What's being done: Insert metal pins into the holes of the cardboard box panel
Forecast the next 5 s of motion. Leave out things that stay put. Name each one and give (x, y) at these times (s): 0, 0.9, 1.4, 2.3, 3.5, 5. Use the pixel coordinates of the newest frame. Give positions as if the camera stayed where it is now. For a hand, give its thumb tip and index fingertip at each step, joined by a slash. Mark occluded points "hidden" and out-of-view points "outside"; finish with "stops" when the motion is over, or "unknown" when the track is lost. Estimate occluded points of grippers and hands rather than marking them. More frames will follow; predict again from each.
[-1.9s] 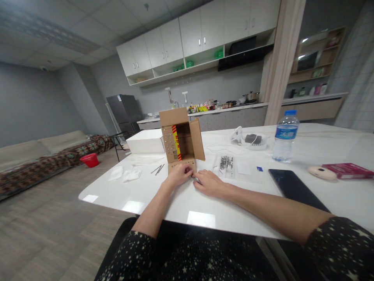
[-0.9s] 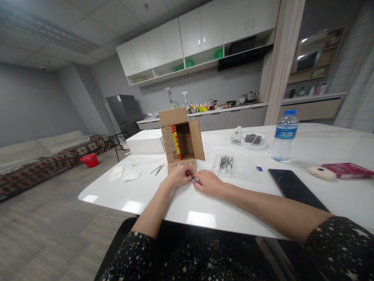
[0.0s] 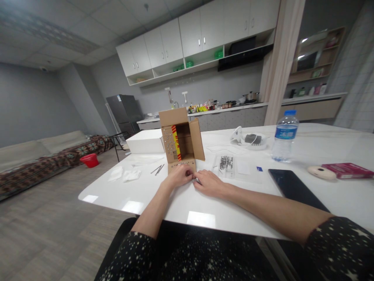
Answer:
thin metal pin: (192, 175) (180, 154) (178, 155) (174, 156) (178, 162) hidden
left hand: (193, 175)/(191, 177) (181, 157)/(183, 156) (178, 156)/(179, 156) (172, 157)/(174, 156) (178, 163)/(179, 163) (192, 176)/(191, 178)

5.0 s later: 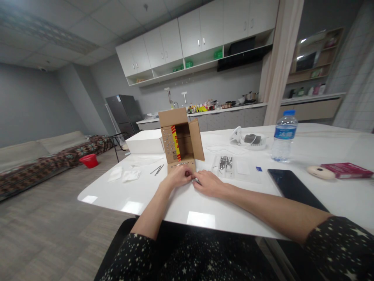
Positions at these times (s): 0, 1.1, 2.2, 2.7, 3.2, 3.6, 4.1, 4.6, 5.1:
thin metal pin: (192, 176) (189, 166) (174, 157) stops
left hand: (192, 176)/(191, 178) (189, 168)/(188, 170) (172, 159)/(173, 158) (174, 159)/(175, 159) (174, 159)/(175, 159) stops

